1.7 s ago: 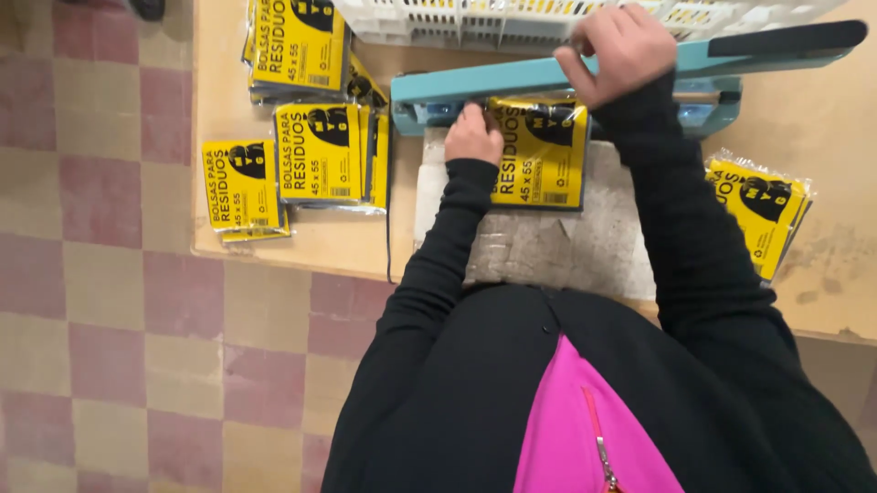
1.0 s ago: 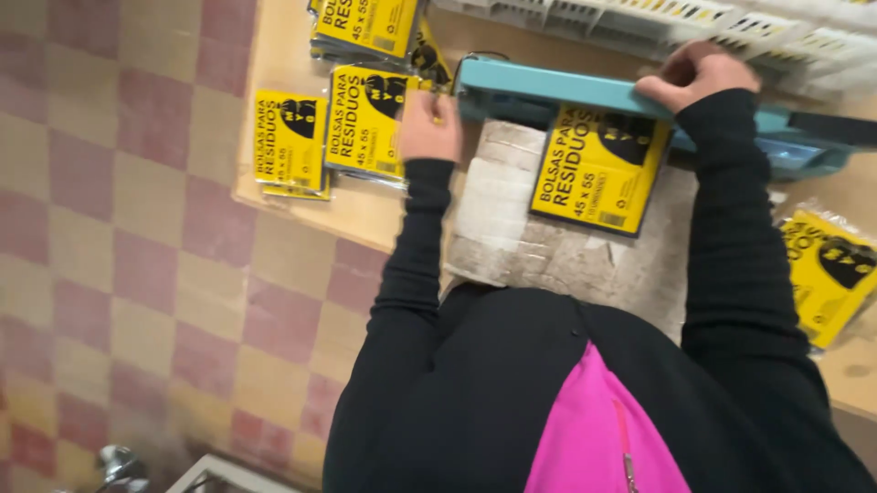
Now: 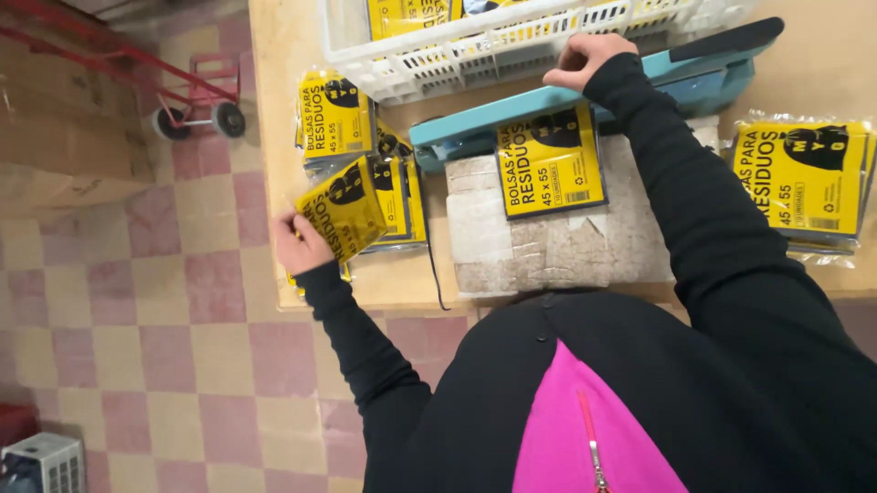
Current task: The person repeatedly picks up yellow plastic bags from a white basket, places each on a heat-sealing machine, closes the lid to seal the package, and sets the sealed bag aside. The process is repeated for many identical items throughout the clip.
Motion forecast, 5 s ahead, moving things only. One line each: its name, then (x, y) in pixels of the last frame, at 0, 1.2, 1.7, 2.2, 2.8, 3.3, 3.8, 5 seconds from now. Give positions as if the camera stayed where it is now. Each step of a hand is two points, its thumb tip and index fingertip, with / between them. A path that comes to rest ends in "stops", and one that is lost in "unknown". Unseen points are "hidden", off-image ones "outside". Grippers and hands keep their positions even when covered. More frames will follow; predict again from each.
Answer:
teal heat sealer lid: (592, 84) (574, 70) stops
yellow packet of trash bags: (550, 160) (785, 151) (780, 164) (780, 164) (793, 164) (761, 177) (826, 191) outside
stack of yellow packets: (803, 182) (803, 182) (803, 182) (803, 182) (790, 179) (765, 185) (826, 199) outside
yellow packet of trash bags: (340, 211) (556, 207) (550, 162) (550, 158) (519, 159) stops
left hand: (296, 217)/(295, 217) (491, 199)/(491, 196) (495, 138)/(489, 140) (498, 135)/(485, 142) (714, 299)/(723, 288) (715, 238)/(696, 243) (779, 201)/(743, 202) (817, 168)/(793, 121)
right hand: (546, 78)/(565, 63) (718, 163)/(751, 118) (588, 102)/(596, 102) (559, 82)/(581, 91) (800, 126)/(820, 125) (764, 134)/(758, 135) (842, 169)/(853, 166) (857, 211)/outside

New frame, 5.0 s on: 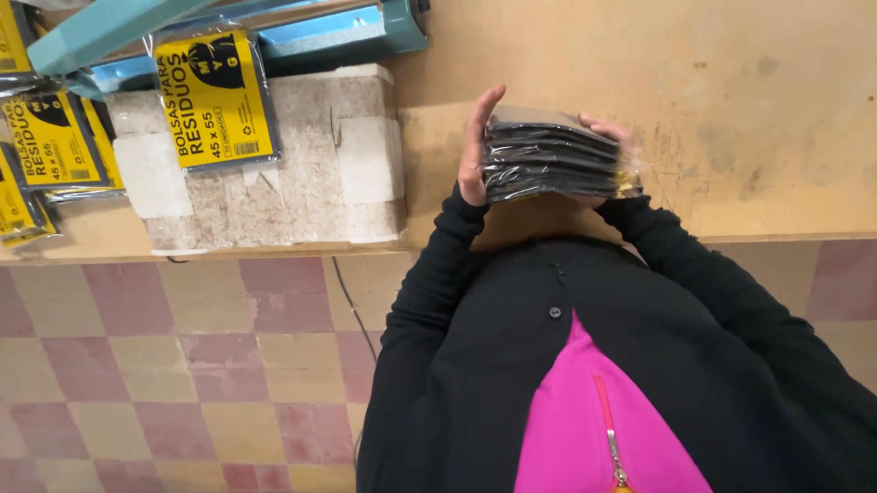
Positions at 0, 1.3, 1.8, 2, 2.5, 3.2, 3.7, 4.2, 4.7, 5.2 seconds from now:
teal heat sealer lid: (130, 21) (130, 21) (130, 21) (130, 21) (130, 21) (130, 21) (130, 21) (130, 21) (130, 21) (112, 118)
yellow packet of trash bags: (552, 129) outside outside outside (233, 50) hidden hidden hidden hidden hidden
stack of yellow packets: (552, 159) outside outside outside (238, 59) hidden hidden hidden hidden hidden
yellow packet of trash bags: (215, 100) (215, 100) (215, 100) (215, 100) (215, 100) (210, 157) (182, 210) (215, 213) (213, 169) (211, 167)
left hand: (470, 164)/(490, 92) outside outside (514, 106)/(539, 83) (191, 146)/(181, 151) (173, 143)/(167, 138) (144, 207)/(142, 198) (180, 185)/(186, 176) (166, 137)/(159, 148) (167, 130)/(164, 142)
right hand: (558, 185)/(592, 127) outside outside outside (237, 145)/(243, 147) (310, 133)/(324, 119) (218, 176)/(217, 161) (239, 172)/(240, 170) (240, 104)/(253, 103) (87, 107)/(102, 103)

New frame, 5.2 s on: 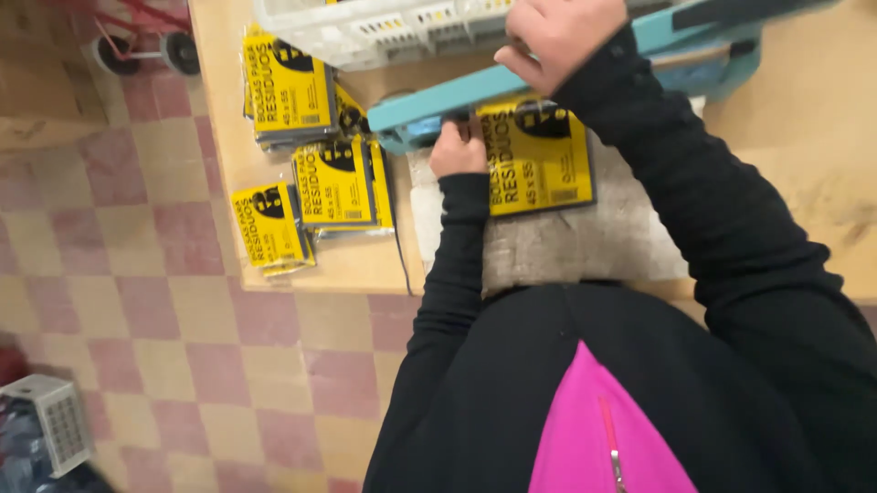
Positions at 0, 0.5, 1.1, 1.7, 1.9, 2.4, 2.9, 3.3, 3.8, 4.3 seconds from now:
teal heat sealer lid: (589, 58) (583, 77) (575, 86) (574, 73) (575, 61) (609, 58) stops
yellow packet of trash bags: (536, 155) (539, 160) (540, 155) (540, 155) (540, 155) (540, 155) (638, 131) (826, 195) (825, 176) (825, 176)
yellow packet of trash bags: (289, 85) (289, 85) (293, 108) (281, 93) (287, 87) (259, 194) (423, 235) (581, 247) (564, 194) (555, 152)
left hand: (476, 117)/(464, 131) (478, 129)/(466, 148) (273, 101)/(256, 105) (263, 94)/(240, 101) (266, 89)/(253, 95) (232, 213)/(215, 207) (381, 258)/(365, 249) (529, 239)/(522, 222) (501, 168)/(499, 164) (497, 119)/(484, 133)
right hand: (512, 58)/(537, 52) (524, 77)/(556, 55) (534, 87)/(568, 61) (512, 77)/(549, 49) (515, 73)/(552, 48) (572, 88)/(580, 96) (696, 119)/(737, 100) (756, 208)/(801, 150) (621, 126)/(612, 129) (612, 79)/(630, 76)

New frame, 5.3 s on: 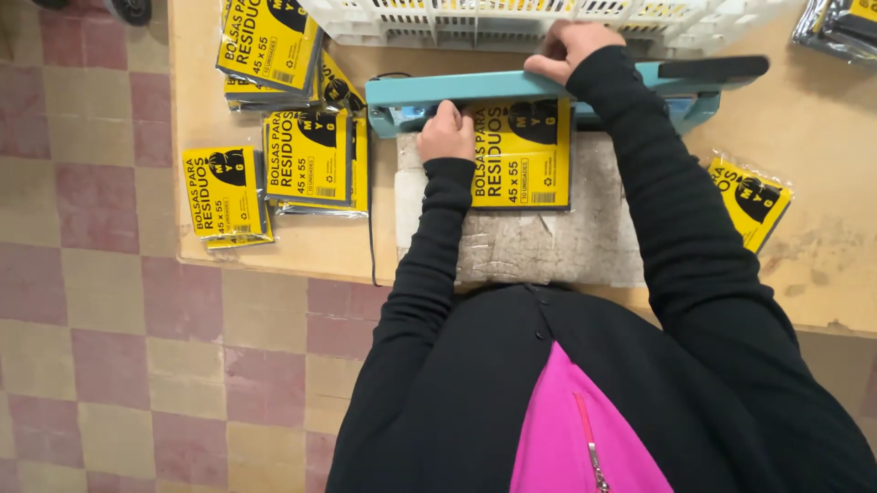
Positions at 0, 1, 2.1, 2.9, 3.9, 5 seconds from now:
teal heat sealer lid: (566, 82) (578, 62) (625, 49) (625, 49) (625, 49) (591, 86)
yellow packet of trash bags: (521, 153) (529, 148) (537, 136) (756, 188) stops
yellow packet of trash bags: (269, 41) (251, 47) (373, 188) (533, 205) (539, 146) (537, 159)
left hand: (465, 114)/(456, 123) (224, 40)/(201, 44) (302, 216)/(297, 208) (466, 199)/(467, 193) (485, 114)/(477, 117) (305, 71)/(301, 84)
right hand: (526, 64)/(552, 51) (522, 71)/(552, 48) (578, 118)/(605, 101) (624, 207)/(622, 154) (574, 91)/(591, 100) (543, 82)/(568, 67)

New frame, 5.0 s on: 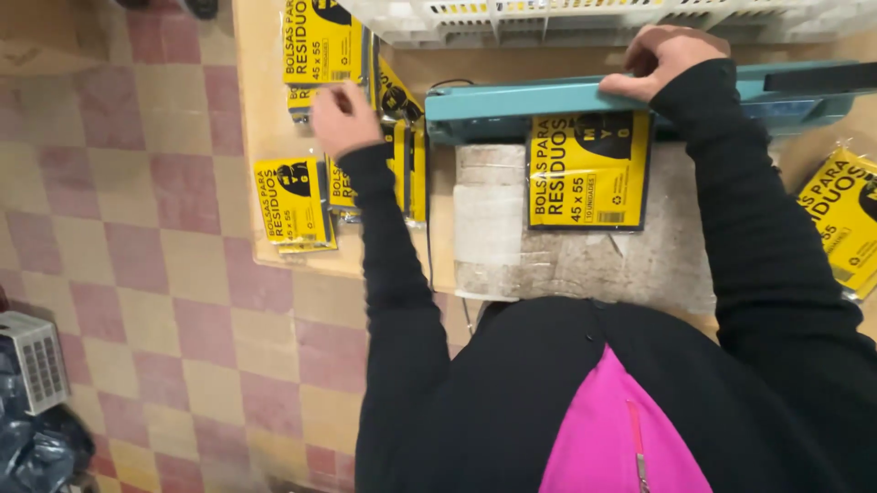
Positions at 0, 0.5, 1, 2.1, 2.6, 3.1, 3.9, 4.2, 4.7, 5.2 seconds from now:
teal heat sealer lid: (658, 93) (673, 85) (699, 90) (756, 90) (756, 90) (756, 90) (756, 90) (756, 90) (704, 86) (681, 85)
yellow packet of trash bags: (588, 170) (588, 170) (588, 170) (804, 209) outside stops
yellow packet of trash bags: (323, 38) (313, 41) (318, 41) (537, 227) (664, 237) (636, 238) (630, 153) (629, 153) (624, 159) (621, 151)
left hand: (353, 78)/(349, 91) (314, 45)/(282, 49) (308, 53)/(291, 48) (479, 250)/(456, 221) (574, 235)/(570, 215) (566, 205)/(570, 198) (571, 110)/(553, 123) (568, 111)/(554, 122) (564, 121)/(554, 130) (423, 80)/(412, 102)
right hand: (603, 84)/(636, 65) (607, 79)/(644, 55) (629, 70)/(651, 56) (863, 212)/outside (726, 243)/(747, 178) (697, 207)/(690, 203) (693, 86)/(712, 83) (693, 94)/(715, 99) (629, 68)/(669, 43) (622, 78)/(648, 58)

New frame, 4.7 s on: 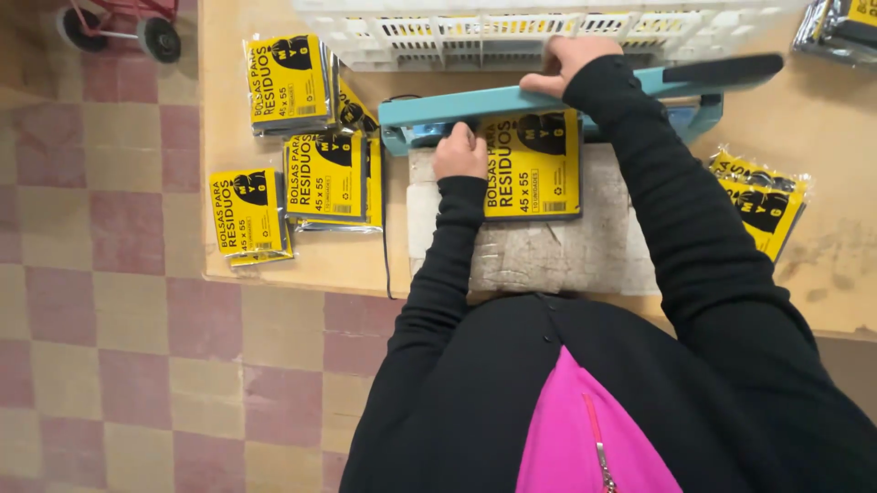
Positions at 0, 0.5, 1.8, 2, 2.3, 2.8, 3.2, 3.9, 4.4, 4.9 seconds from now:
teal heat sealer lid: (578, 90) (562, 92) (575, 70) (619, 60) (619, 60) (619, 60) (619, 60) (619, 60) (606, 73) (595, 94)
yellow packet of trash bags: (530, 163) (524, 154) (524, 154) (524, 154) (535, 152) (723, 190) (773, 195) stops
yellow packet of trash bags: (288, 79) (288, 79) (230, 113) (264, 170) (358, 178) (464, 215) (547, 208) (548, 157) (548, 157) (558, 169)
left hand: (478, 135)/(469, 142) (342, 98)/(334, 120) (187, 131)/(175, 125) (217, 191)/(207, 184) (299, 207)/(289, 199) (408, 228)/(402, 219) (489, 193)/(489, 185) (498, 123)/(485, 129) (498, 125)/(487, 130) (447, 122)/(435, 138)
right hand: (523, 84)/(554, 63) (521, 94)/(541, 79) (532, 55)/(544, 54) (559, 105)/(568, 100) (561, 135)/(591, 105) (754, 184)/(791, 163) (602, 194)/(594, 167) (597, 99)/(605, 103) (549, 69)/(575, 57) (559, 94)/(579, 78)

